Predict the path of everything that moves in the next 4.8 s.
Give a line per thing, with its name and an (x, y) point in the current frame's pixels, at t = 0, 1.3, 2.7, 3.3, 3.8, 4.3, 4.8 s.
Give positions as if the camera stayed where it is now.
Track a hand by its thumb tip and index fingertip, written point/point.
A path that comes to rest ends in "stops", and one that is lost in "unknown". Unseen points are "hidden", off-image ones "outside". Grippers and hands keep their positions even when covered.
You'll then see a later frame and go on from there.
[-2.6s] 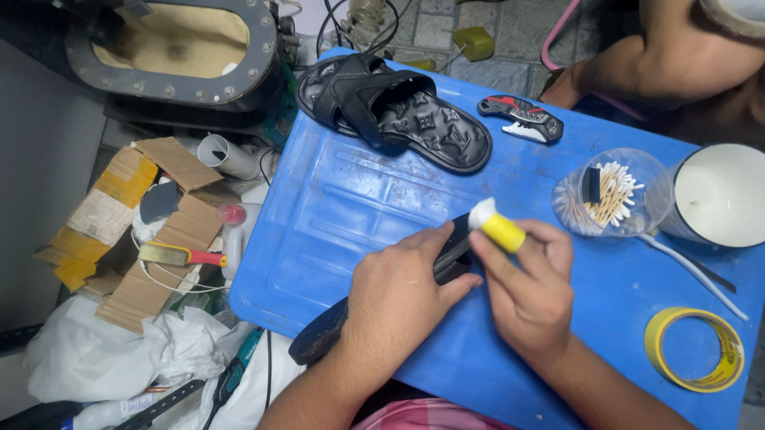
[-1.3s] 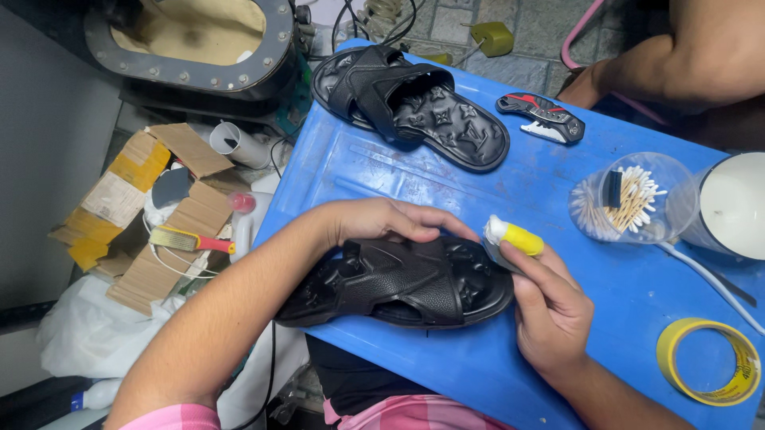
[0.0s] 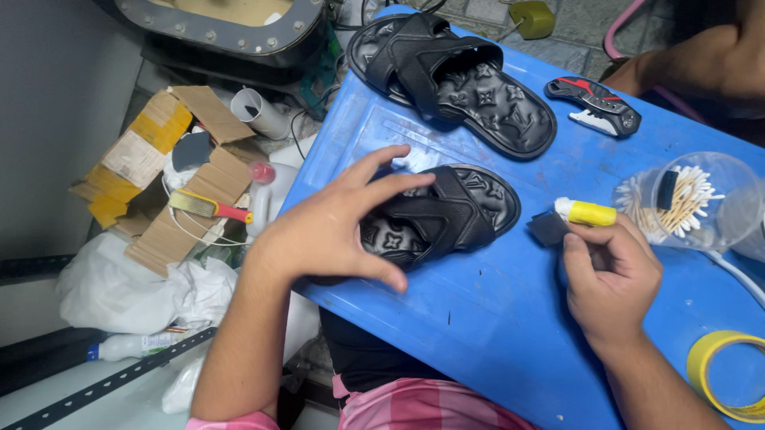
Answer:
black cross-strap sandal: (412, 225) (406, 190) (408, 224) (394, 224) (403, 221) (409, 223) (416, 225)
small dark gray sandpaper piece: (547, 228) (514, 255) (520, 261) (498, 262) (475, 252) (499, 254) (528, 252)
left hand: (401, 289)/(426, 181) (398, 218)/(367, 202) (428, 265)/(426, 219) (434, 265)/(416, 220) (440, 268)/(429, 162) (450, 257)/(438, 176) (454, 253)/(435, 216)
right hand: (570, 234)/(570, 230) (522, 267)/(530, 235) (515, 295)/(514, 256) (487, 286)/(483, 251) (472, 281)/(467, 247) (490, 283)/(490, 248) (512, 278)/(516, 242)

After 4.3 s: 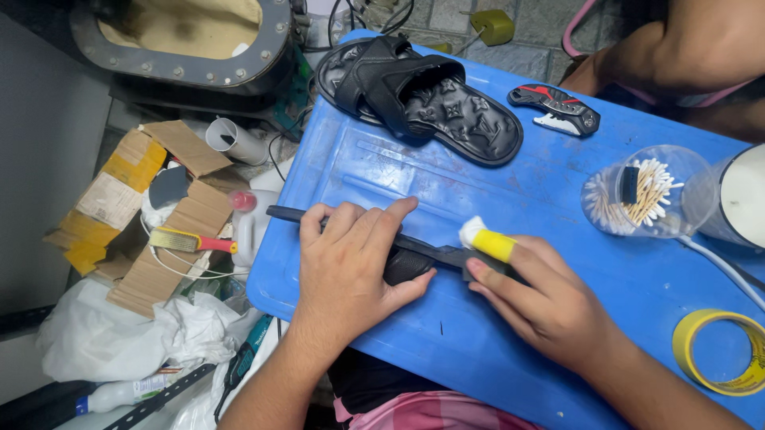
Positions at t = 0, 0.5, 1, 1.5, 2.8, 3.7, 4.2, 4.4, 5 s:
black cross-strap sandal: (388, 245) (396, 245) (397, 245) (403, 243) (386, 233) (404, 274) (409, 270) (412, 262) (432, 231)
small dark gray sandpaper piece: (480, 266) (508, 262) (517, 267) (523, 254) (522, 243) (531, 261) (538, 250) (543, 245) (546, 228)
left hand: (433, 273)/(411, 197) (436, 269)/(414, 235) (440, 267)/(415, 235) (437, 264)/(407, 236) (493, 259)/(481, 221) (468, 305)/(484, 276) (481, 292)/(479, 224) (493, 269)/(474, 232) (429, 256)/(449, 179)
right hand: (475, 295)/(470, 261) (495, 289)/(495, 254) (500, 290)/(504, 258) (509, 277)/(516, 251) (516, 266)/(522, 245) (528, 283)/(530, 254) (526, 266)/(542, 239) (531, 259)/(544, 236) (536, 245)/(538, 216)

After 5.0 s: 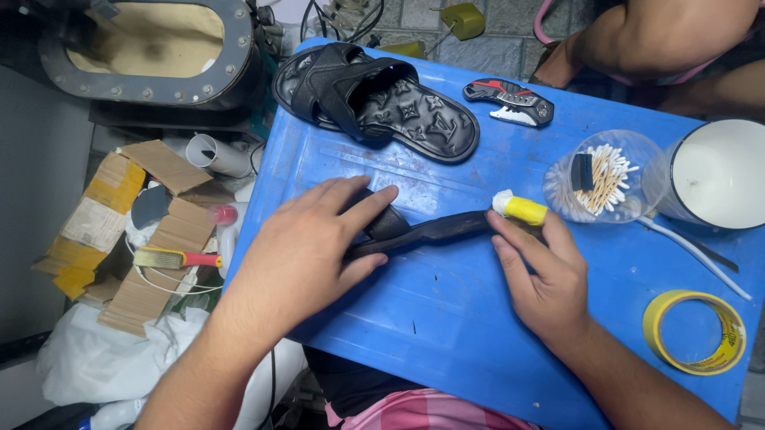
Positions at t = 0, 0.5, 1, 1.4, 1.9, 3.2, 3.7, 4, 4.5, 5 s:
black cross-strap sandal: (382, 236) (398, 261) (398, 260) (404, 284) (408, 282) (421, 278) (420, 278) (421, 279) (421, 279) (350, 251)
small dark gray sandpaper piece: (502, 223) (467, 244) (478, 224) hidden hidden hidden hidden (451, 256) (473, 268) (480, 266)
left hand: (384, 262)/(394, 184) (414, 284)/(421, 211) (417, 274)/(400, 240) (412, 259)/(413, 251) (414, 251)/(418, 254) (424, 245)/(424, 244) (421, 241)/(423, 242) (422, 241)/(424, 242) (425, 245)/(423, 250) (300, 222)/(315, 227)
right hand: (494, 240)/(493, 212) (456, 274)/(452, 242) (464, 248)/(467, 219) (431, 295)/(423, 271) (428, 308)/(417, 286) (442, 296)/(431, 274) (440, 301)/(427, 284) (447, 281)/(436, 264) (486, 285)/(486, 273) (500, 264)/(494, 254)

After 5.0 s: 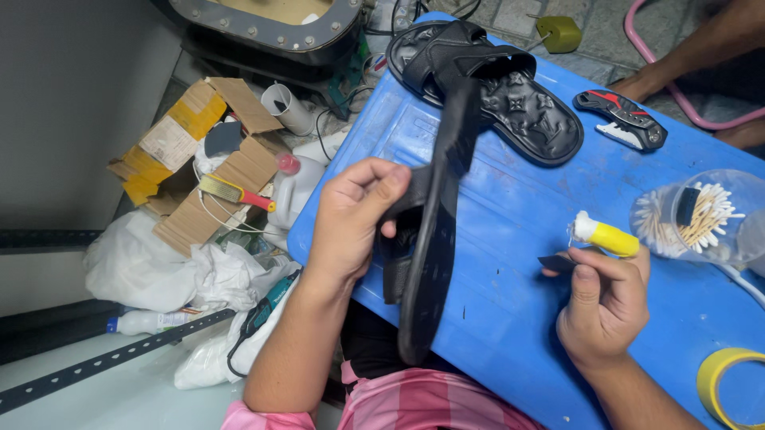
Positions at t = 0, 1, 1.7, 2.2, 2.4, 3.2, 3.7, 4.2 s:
black cross-strap sandal: (433, 215) (377, 173) (395, 224) (411, 221) (411, 221) (429, 216) (407, 183) (416, 145)
black cross-strap sandal: (485, 91) (485, 91) (485, 91) (480, 95) (505, 144) (561, 196) (568, 188) (552, 214)
small dark gray sandpaper piece: (557, 263) (545, 255) (552, 263) (560, 254) (563, 251) (642, 184) (679, 177) (646, 205)
left hand: (401, 172)/(410, 182) (297, 148)/(315, 144) (387, 241)/(380, 172) (447, 94)/(473, 68) (465, 111)/(487, 87) (421, 237)/(441, 109) (400, 229)/(375, 148) (491, 205)/(449, 100)
right hand: (581, 265)/(576, 254) (562, 256)/(557, 251) (577, 264)/(572, 253) (577, 255)/(574, 242) (573, 266)/(581, 247) (691, 164)/(666, 162) (727, 158)/(702, 158) (702, 177)/(675, 181)

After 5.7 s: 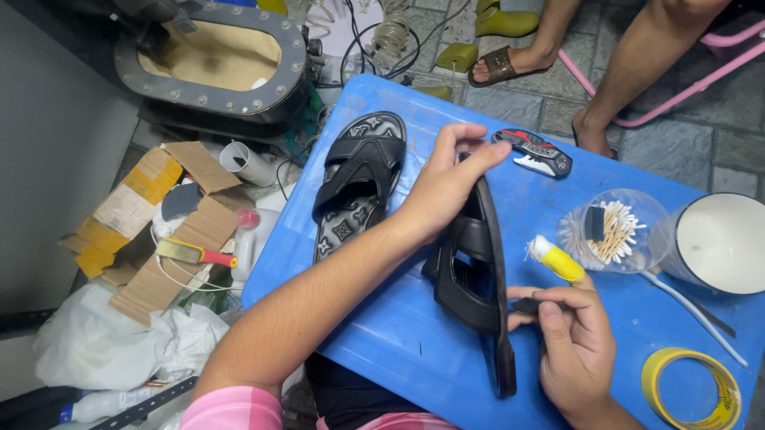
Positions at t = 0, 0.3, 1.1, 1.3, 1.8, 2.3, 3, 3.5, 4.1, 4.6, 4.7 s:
black cross-strap sandal: (478, 265) (486, 278) (489, 281) (481, 274) (483, 261) (482, 256) (471, 269) (454, 303) (444, 306) (445, 299) (447, 294)
small dark gray sandpaper piece: (530, 306) (525, 299) (524, 296) (517, 294) (508, 298) (509, 294) (546, 286) (532, 272) (511, 263) stops
left hand: (504, 148)/(487, 130) (527, 194)/(504, 141) (507, 406)/(466, 326) (491, 384)/(472, 316) (491, 379)/(462, 298) (444, 321)/(426, 307) (459, 305)/(434, 286) (424, 340)/(446, 286) (425, 340)/(467, 263) (435, 324)/(469, 247) (446, 318)/(479, 239)
right hand: (545, 305)/(539, 292) (541, 301)/(534, 289) (542, 300)/(539, 289) (534, 308)/(528, 291) (507, 322)/(508, 298) (508, 318)/(510, 297) (553, 299)/(557, 286) (536, 291)/(547, 272) (506, 279)/(510, 258) (486, 294)/(493, 272) (502, 278)/(511, 255)

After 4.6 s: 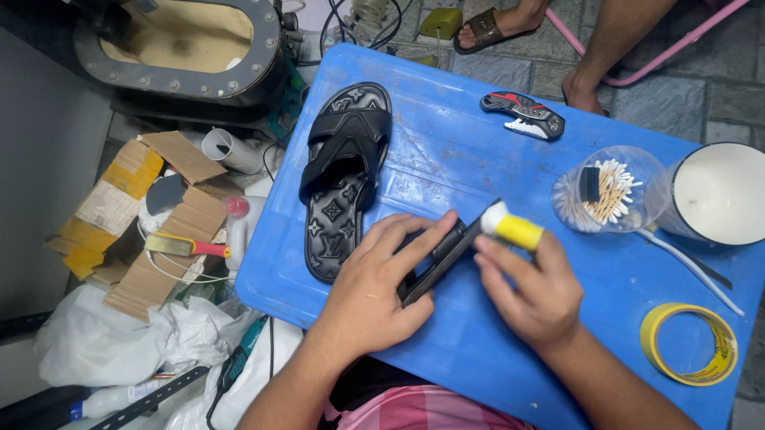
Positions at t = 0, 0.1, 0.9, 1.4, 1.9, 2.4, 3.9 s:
black cross-strap sandal: (428, 269) (432, 263) (439, 258) (427, 263) (447, 249) (469, 235) (485, 280)
small dark gray sandpaper piece: (502, 225) (502, 224) (473, 247) (456, 261) (512, 274) (573, 288) (602, 262)
left hand: (425, 297)/(454, 215) (437, 289)/(465, 206) (426, 240)/(424, 239) (410, 233)/(422, 239) (421, 229)/(439, 236) (484, 256)/(474, 224) (488, 202)/(513, 189)
right hand: (477, 263)/(481, 240) (492, 245)/(500, 221) (467, 290)/(447, 272) (457, 293)/(434, 274) (457, 307)/(432, 297) (585, 295)/(597, 285) (597, 277)/(606, 263)

